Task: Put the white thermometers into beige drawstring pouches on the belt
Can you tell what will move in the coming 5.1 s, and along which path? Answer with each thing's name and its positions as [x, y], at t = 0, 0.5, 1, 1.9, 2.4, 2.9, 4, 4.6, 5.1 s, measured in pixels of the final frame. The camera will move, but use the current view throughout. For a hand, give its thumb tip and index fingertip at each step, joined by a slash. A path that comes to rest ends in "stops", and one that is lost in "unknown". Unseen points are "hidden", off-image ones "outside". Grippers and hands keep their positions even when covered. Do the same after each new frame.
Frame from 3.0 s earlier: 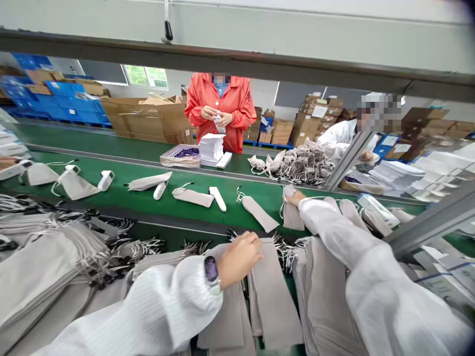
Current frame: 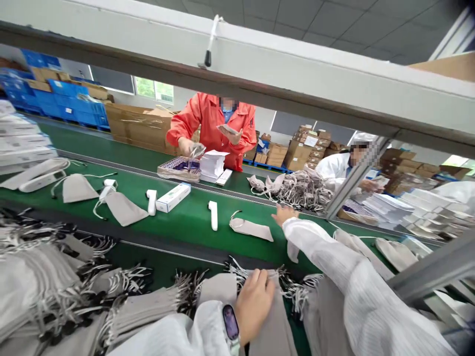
white thermometer: [214, 215] [233, 208] outside [439, 258] hidden hidden hidden hidden hidden
white thermometer: [151, 202] [151, 202] [151, 202] [151, 202] [151, 202] [151, 202] [151, 202] [239, 217] [377, 237]
beige drawstring pouch: [330, 321] [330, 321] [330, 321] [351, 331] [329, 307] hidden [389, 258] stops
left hand: [267, 289]/[271, 291] [256, 282]/[258, 280] [351, 290]/[351, 282] [343, 263]/[337, 270] [341, 255]/[326, 273] outside outside/[348, 338] [297, 283]/[296, 279] [301, 281]/[304, 277]
right hand: [267, 214]/[270, 210] [229, 205]/[234, 194] [389, 233]/[386, 212] [348, 248]/[339, 243] [364, 267]/[342, 246] unknown

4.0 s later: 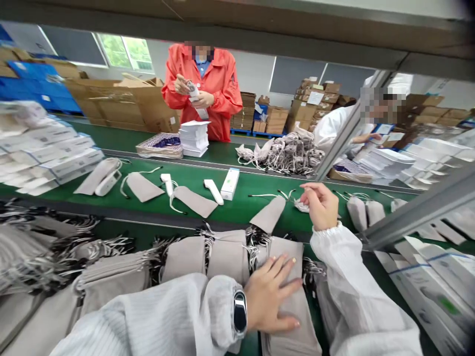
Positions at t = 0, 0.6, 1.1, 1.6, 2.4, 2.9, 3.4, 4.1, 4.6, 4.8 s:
white thermometer: [214, 191] [211, 187] [292, 192] [296, 194] hidden hidden hidden hidden hidden hidden
white thermometer: [168, 184] [168, 184] [168, 184] [168, 184] [168, 184] [168, 184] [230, 193] [320, 190] hidden hidden
beige drawstring pouch: [289, 297] [289, 297] [289, 297] [279, 286] [261, 226] [312, 218] [361, 211] stops
beige drawstring pouch: hidden hidden hidden hidden [267, 277] [267, 277] [267, 277] [267, 277] [238, 265] [231, 260]
left hand: [301, 325]/[302, 280] [261, 241]/[262, 238] [264, 239]/[268, 235] [271, 235]/[266, 238] [278, 261]/[285, 262] [276, 311]/[273, 289] [265, 245]/[266, 236] [265, 239]/[265, 241] [258, 215]/[258, 221] [252, 211]/[250, 214]
right hand: [306, 190]/[300, 188] [219, 188]/[219, 174] [299, 187]/[305, 166] [300, 189]/[303, 169] [258, 227]/[255, 198] [291, 189]/[298, 179] [222, 176]/[224, 173] [302, 184]/[302, 170] [268, 207]/[258, 225] [262, 203]/[255, 226]

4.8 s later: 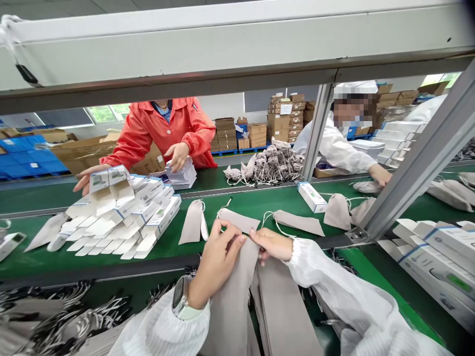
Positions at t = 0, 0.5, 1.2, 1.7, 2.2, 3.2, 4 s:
white thermometer: [204, 227] [204, 227] [229, 227] [257, 182] [284, 207] [258, 225] hidden
beige drawstring pouch: [234, 297] [240, 319] [309, 210] stops
beige drawstring pouch: [286, 311] [286, 311] [286, 311] [286, 311] [286, 311] [275, 299] [264, 276]
left hand: [242, 237]/[242, 240] [263, 272]/[279, 273] [270, 269]/[269, 265] [263, 248]/[262, 237] [266, 256]/[268, 247] [259, 239]/[260, 245] [256, 255]/[251, 278]

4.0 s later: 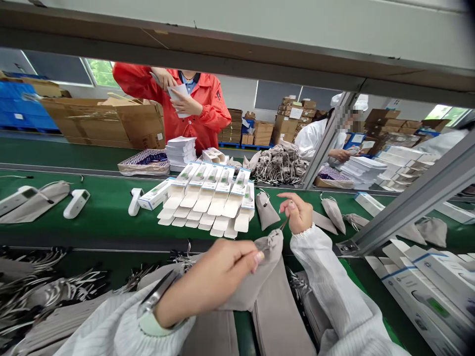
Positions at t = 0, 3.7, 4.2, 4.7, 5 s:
white thermometer: [135, 201] [135, 201] [135, 201] [135, 201] [214, 201]
beige drawstring pouch: [282, 316] [282, 316] [282, 316] [282, 316] [244, 277]
left hand: [257, 250]/[248, 272] [251, 251]/[256, 253] [252, 249]/[254, 252] [256, 255]/[251, 256] [262, 262]/[253, 258]

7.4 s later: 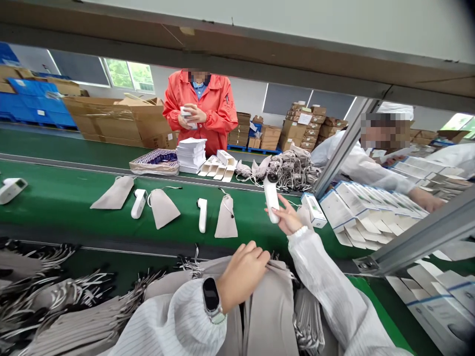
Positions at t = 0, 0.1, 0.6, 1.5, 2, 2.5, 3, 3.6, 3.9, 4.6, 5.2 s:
white thermometer: [272, 198] [290, 207] [305, 230] hidden hidden hidden hidden hidden hidden hidden hidden
white thermometer: [202, 215] [202, 215] [202, 215] [202, 215] [202, 215] [258, 217] [299, 201] [306, 230] [300, 238] hidden hidden
beige drawstring pouch: [271, 311] [271, 318] [281, 320] [291, 314] [309, 234] [355, 238] stops
beige drawstring pouch: hidden hidden hidden hidden [276, 333] [276, 333] [276, 333] [276, 333] [285, 350] [258, 351] outside
left hand: [266, 267]/[265, 269] [269, 266]/[266, 269] [277, 260]/[273, 264] [268, 257]/[251, 285] [279, 276]/[282, 257] [272, 274]/[274, 268] [271, 271]/[268, 277] [274, 273]/[268, 271] [279, 273]/[274, 278] [263, 241]/[261, 247] [276, 250]/[285, 263]
right hand: [271, 208]/[275, 194] [286, 202]/[293, 182] [291, 215]/[293, 203] unknown

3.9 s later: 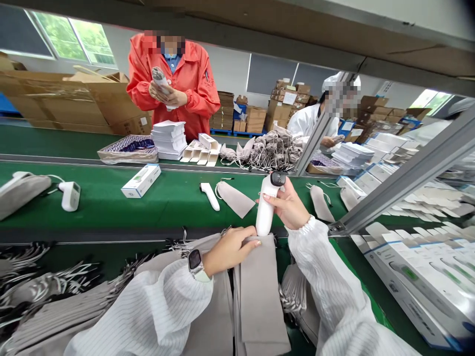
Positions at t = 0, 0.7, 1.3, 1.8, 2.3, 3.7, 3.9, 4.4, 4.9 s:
white thermometer: [210, 196] [210, 196] [210, 196] [210, 196] [253, 180] [240, 200] [246, 204] [264, 192] [232, 204]
beige drawstring pouch: [261, 297] [227, 294] [245, 286] [306, 199] [333, 199] stops
beige drawstring pouch: hidden [256, 294] [256, 294] [256, 294] [256, 294] [259, 299] [256, 296] [255, 288] [217, 278]
left hand: [259, 241]/[255, 246] [242, 214]/[242, 220] [249, 219]/[258, 229] [241, 253]/[248, 253] [242, 242]/[244, 244] [239, 256]/[246, 259] [239, 252]/[240, 256] [252, 236]/[249, 246] [234, 207]/[234, 215]
right hand: [266, 194]/[271, 175] [244, 207]/[226, 228] [238, 237]/[234, 223] [297, 190]/[307, 185] [260, 190]/[264, 178] [259, 200]/[264, 189] [248, 205]/[248, 195] [276, 183]/[278, 170] [244, 196]/[235, 214]

